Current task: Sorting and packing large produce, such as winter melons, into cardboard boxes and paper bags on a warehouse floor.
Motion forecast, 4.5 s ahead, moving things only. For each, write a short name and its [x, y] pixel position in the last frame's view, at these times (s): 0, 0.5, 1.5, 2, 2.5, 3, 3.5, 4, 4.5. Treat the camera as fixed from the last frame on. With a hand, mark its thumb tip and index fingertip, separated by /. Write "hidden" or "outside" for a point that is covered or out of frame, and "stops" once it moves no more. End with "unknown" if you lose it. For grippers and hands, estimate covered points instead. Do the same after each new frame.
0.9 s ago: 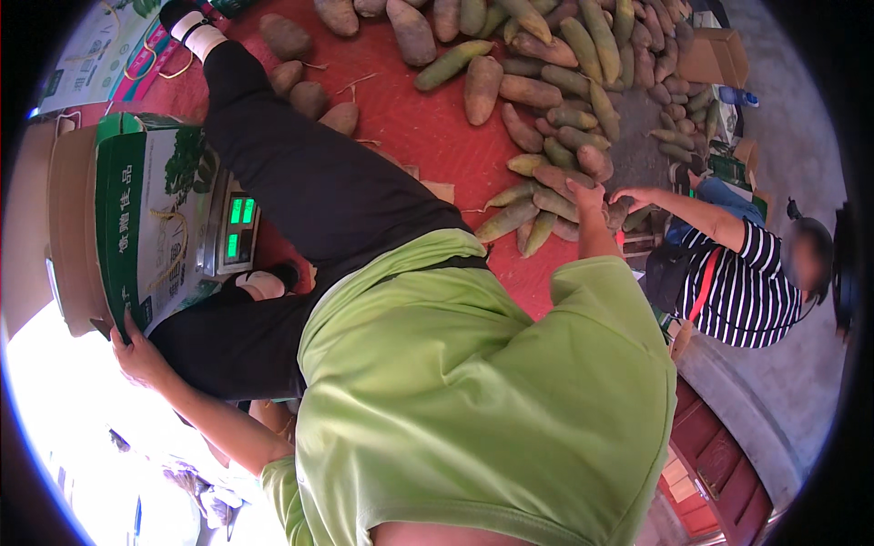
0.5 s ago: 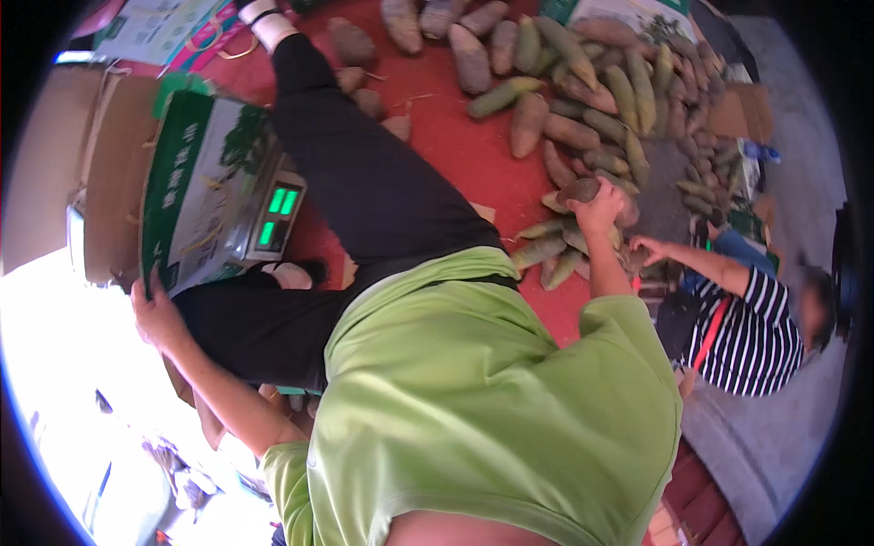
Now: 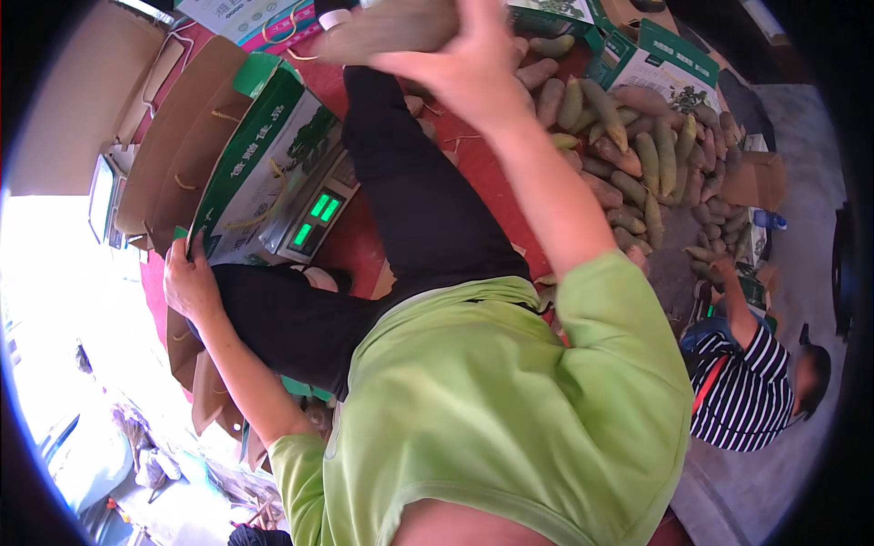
long green sweet potato: [601, 290] [601, 290] [594, 288] [593, 282] [536, 148] hidden hidden hidden hidden
left hand: [196, 234]/[188, 243] [196, 232]/[186, 236] [187, 230]/[176, 235] [186, 233]/[171, 238] [195, 231]/[189, 242] [197, 230]/[189, 240] [193, 232]/[182, 236] [191, 231]/[179, 234] [186, 231]/[175, 234]
right hand: [390, 50]/outside [203, 165]/[192, 139] [593, 290]/[592, 278] [585, 287]/[586, 273] [566, 151]/[580, 125] outside [299, 107]/[297, 92] [564, 257]/[574, 241] [555, 305]/[573, 284]

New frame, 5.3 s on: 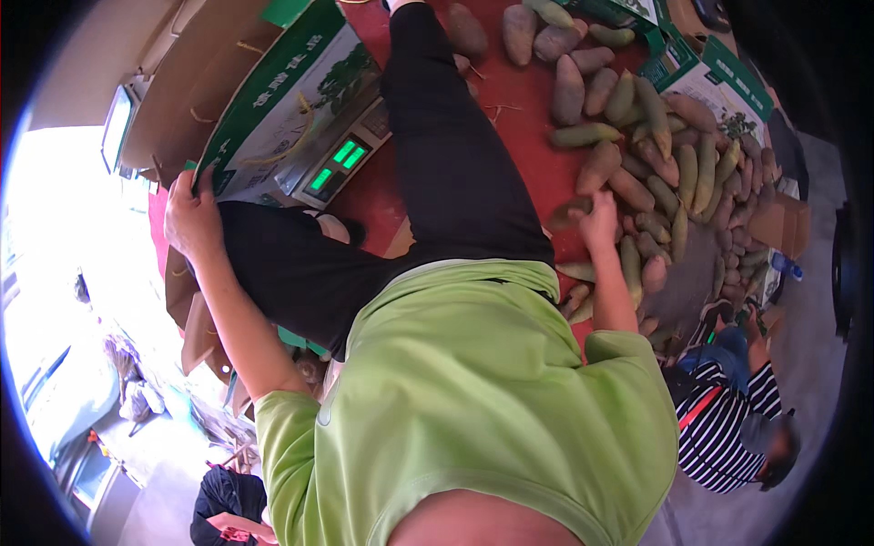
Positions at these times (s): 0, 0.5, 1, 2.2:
right hand: [575, 213]/[587, 194] outside [554, 113]/[556, 102] [565, 281]/[562, 278]

